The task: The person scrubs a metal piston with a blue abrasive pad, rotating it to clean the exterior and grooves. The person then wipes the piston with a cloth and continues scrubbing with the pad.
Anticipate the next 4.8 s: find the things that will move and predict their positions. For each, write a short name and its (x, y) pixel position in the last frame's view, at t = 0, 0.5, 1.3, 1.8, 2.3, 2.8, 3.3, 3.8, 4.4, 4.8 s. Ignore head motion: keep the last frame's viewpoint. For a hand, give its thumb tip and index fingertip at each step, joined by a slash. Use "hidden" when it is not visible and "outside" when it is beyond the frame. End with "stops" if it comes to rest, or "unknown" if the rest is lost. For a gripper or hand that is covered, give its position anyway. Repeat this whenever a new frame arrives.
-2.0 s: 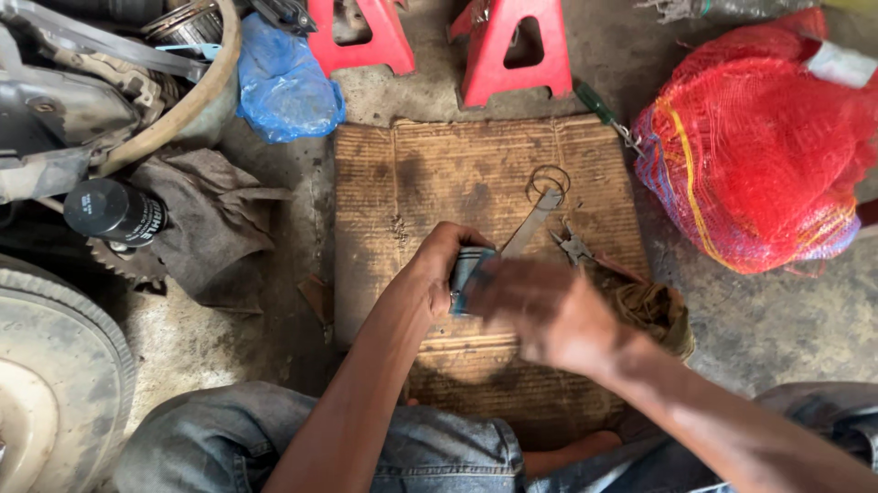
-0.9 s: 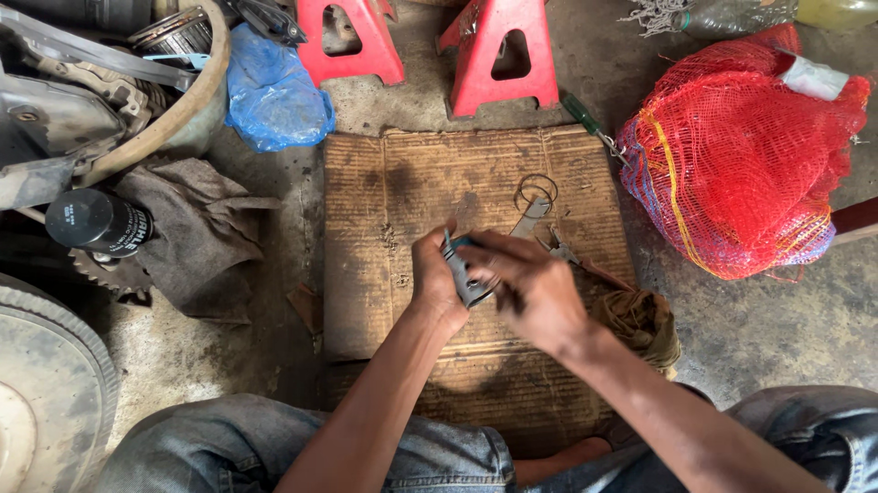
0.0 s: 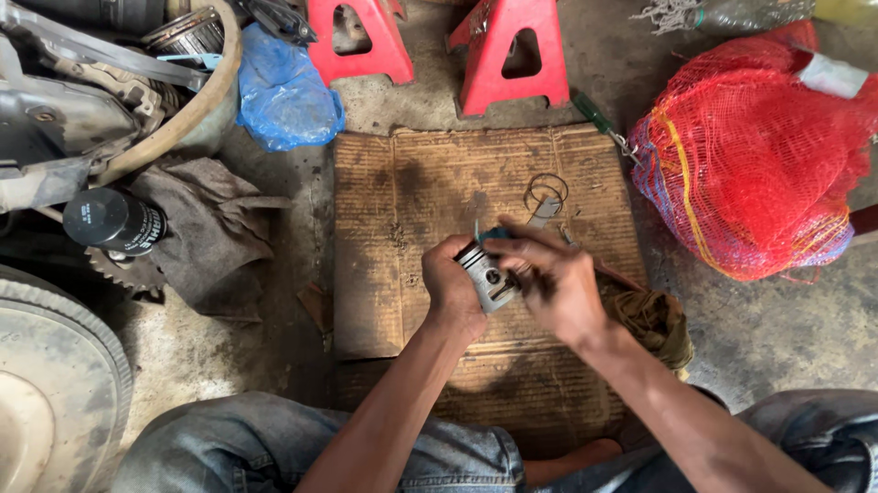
blue abrasive pad: (492, 236) (493, 236) (476, 257) (474, 263) (485, 256) (497, 244) (496, 250) (490, 265) (495, 255) (488, 264)
left hand: (468, 238)/(476, 245) (467, 244)/(475, 251) (465, 237)/(479, 241) (463, 231)/(480, 247) (460, 231)/(476, 232) (457, 233)/(473, 235) (458, 232)/(474, 233) (462, 232)/(467, 222) (459, 237)/(461, 235) (458, 238)/(462, 237)
right hand: (528, 285)/(489, 275) (531, 265)/(483, 254) (527, 284)/(487, 277) (529, 289)/(483, 287) (527, 292)/(481, 283) (537, 287)/(480, 273) (534, 283)/(489, 265) (537, 293)/(486, 285) (533, 297)/(484, 288) (531, 291)/(479, 283)

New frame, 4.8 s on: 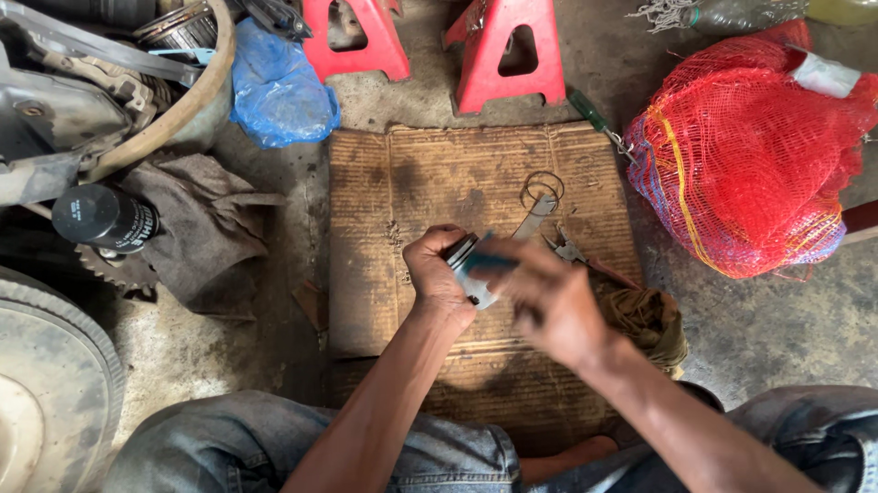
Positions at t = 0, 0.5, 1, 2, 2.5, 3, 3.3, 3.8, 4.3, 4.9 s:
metal piston: (473, 271) (478, 270) (481, 269) (470, 267) (485, 280) (487, 290) (492, 291) (487, 281) (474, 268) (476, 268)
blue abrasive pad: (487, 260) (500, 242) (503, 244) (496, 265) (506, 246) (509, 251) (508, 246) (508, 251) (492, 255) (494, 237)
left hand: (457, 235)/(461, 234) (457, 229)/(459, 235) (458, 227)/(461, 228) (451, 224)/(457, 231) (472, 231)/(484, 241) (496, 236)/(515, 252) (495, 232)/(509, 255) (479, 226)/(489, 242) (452, 233)/(452, 245) (448, 233)/(445, 246)
right hand: (529, 287)/(478, 279) (533, 284)/(496, 283) (543, 280)/(495, 261) (534, 286)/(485, 282) (542, 287)/(492, 275) (547, 296)/(505, 291) (541, 285)/(507, 279) (534, 278)/(498, 269) (530, 281)/(482, 270) (533, 277)/(486, 264)

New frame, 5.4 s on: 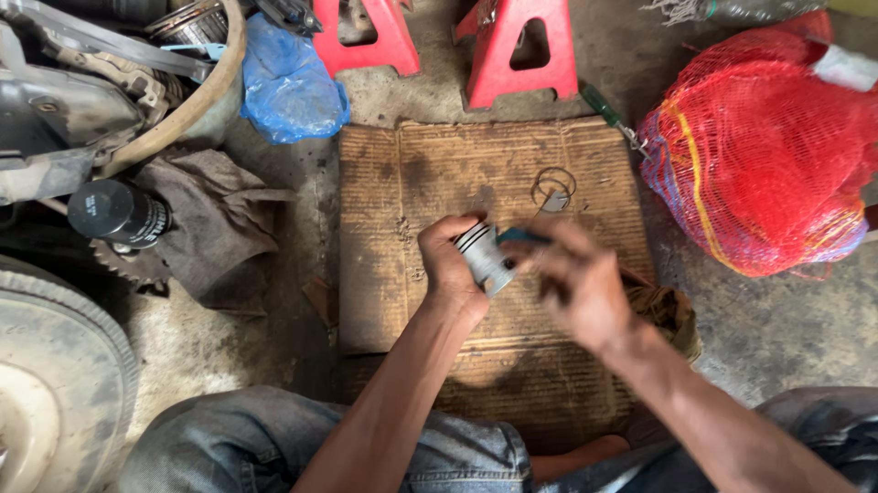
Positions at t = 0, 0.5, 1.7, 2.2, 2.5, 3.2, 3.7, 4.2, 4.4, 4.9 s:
blue abrasive pad: (517, 238) (492, 262) (491, 235) (491, 242) (503, 240) (500, 237) (486, 256) (514, 239) (512, 242) (509, 231)
left hand: (469, 220)/(484, 218) (466, 222)/(472, 238) (469, 222)/(480, 228) (465, 215)/(468, 226) (471, 221)/(476, 231) (469, 222)/(469, 229) (466, 216)/(473, 227) (474, 217)/(465, 223) (475, 215)/(464, 220) (469, 216)/(478, 224)
right hand: (552, 273)/(505, 253) (549, 284)/(498, 270) (518, 269)/(491, 261) (530, 285)/(489, 255) (532, 282)/(489, 257) (510, 272)/(495, 257) (519, 292)/(494, 290) (537, 287)/(507, 289) (535, 290)/(513, 297) (525, 274)/(503, 270)

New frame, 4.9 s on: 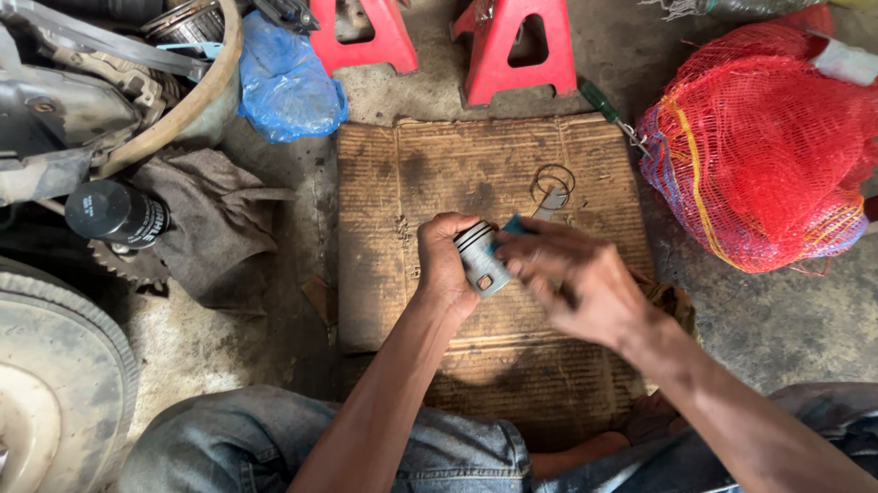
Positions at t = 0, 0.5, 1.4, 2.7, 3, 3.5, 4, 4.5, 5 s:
metal piston: (481, 259) (467, 263) (458, 287) (456, 279) (460, 270) (479, 276) (501, 283) (522, 279) (518, 267)
blue abrasive pad: (510, 230) (516, 236) (453, 254) (549, 267) stops
olive-brown cloth: (669, 305) (669, 305) (669, 305) (669, 305) (669, 371) (385, 331) (535, 254) (556, 285) (538, 255)
left hand: (470, 215)/(479, 224) (446, 212)/(456, 227) (430, 224)/(461, 237) (427, 221)/(437, 228) (426, 212)/(435, 219) (466, 229)/(487, 237) (471, 210)/(510, 223) (434, 210)/(493, 240) (497, 212)/(537, 232)
right hand: (526, 273)/(504, 269) (531, 233)/(526, 217) (464, 286)/(444, 270) (567, 307)/(584, 246) (652, 311)/(634, 262) (473, 250)/(477, 218) (563, 183)/(521, 198) (528, 236)/(489, 228) (511, 215)/(524, 218)

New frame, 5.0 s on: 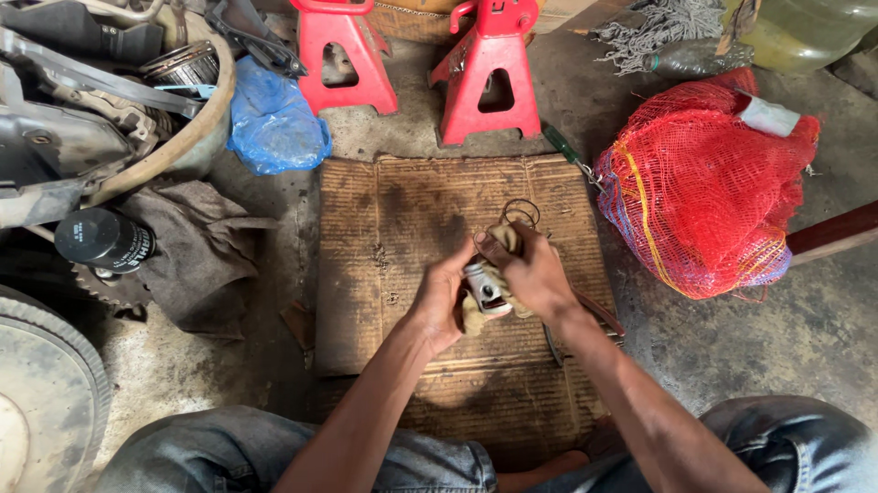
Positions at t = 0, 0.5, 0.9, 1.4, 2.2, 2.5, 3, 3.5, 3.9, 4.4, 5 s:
metal piston: (487, 286) (466, 285) (496, 274) (452, 282) (452, 279) (469, 295) (473, 308) (476, 311) (484, 313) (481, 311) (478, 308)
blue abrasive pad: (512, 285) (512, 285) (512, 285) (512, 285) (507, 254) (474, 267) (499, 274) (498, 281) (487, 291) (493, 286) (508, 278)
olive-brown cloth: (497, 271) (472, 251) (527, 234) (525, 337) (536, 360) stops
left hand: (467, 237)/(504, 255) (452, 228)/(476, 231) (464, 233)/(503, 251) (405, 234)/(460, 248) (421, 228)/(445, 248) (453, 242)/(467, 249) (453, 249)/(473, 277) (449, 237)/(472, 271) (457, 234)/(480, 266) (456, 233)/(474, 271) (452, 231)/(471, 269)
right hand: (479, 240)/(492, 242) (463, 281)/(462, 254) (530, 231)/(530, 225) (516, 280)/(513, 307) (509, 242)/(500, 233) (458, 273)/(462, 257) (480, 283)/(484, 269) (478, 290)/(486, 275) (474, 298)/(477, 284) (478, 292)/(483, 276) (484, 279)/(496, 269)

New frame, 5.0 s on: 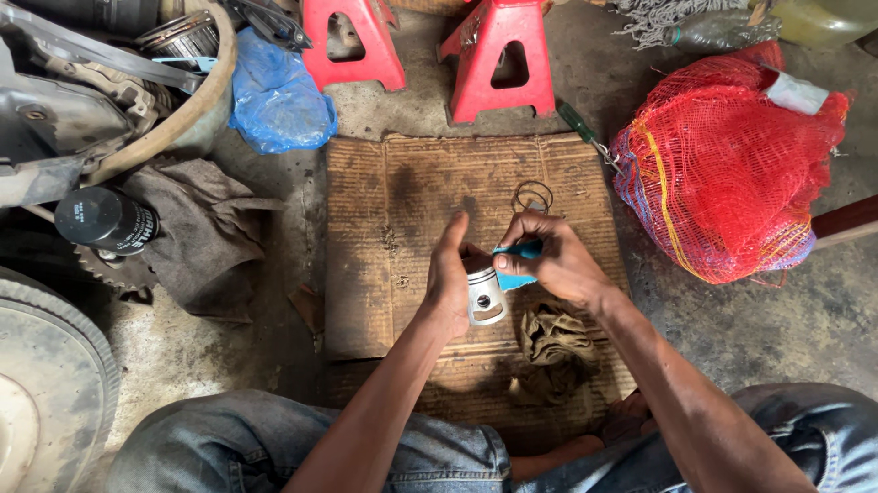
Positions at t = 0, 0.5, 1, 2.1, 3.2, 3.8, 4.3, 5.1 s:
metal piston: (484, 296) (487, 294) (483, 294) (479, 280) hidden (481, 294) (468, 263) hidden
blue abrasive pad: (516, 266) (513, 266) (511, 267) (484, 233) hidden hidden hidden hidden
left hand: (457, 216)/(477, 255) (458, 215)/(476, 256) (455, 210)/(478, 253) (469, 233)/(475, 243) (469, 246)/(463, 254) (469, 241)/(468, 258) (460, 238)/(471, 250) (455, 235)/(458, 251)
right hand: (491, 266)/(503, 255) (489, 272)/(502, 257) (491, 271)/(499, 260) (480, 240)/(490, 205) (485, 262)/(494, 223) (477, 237)/(494, 207) (461, 249)/(479, 196) (462, 257)/(495, 202)

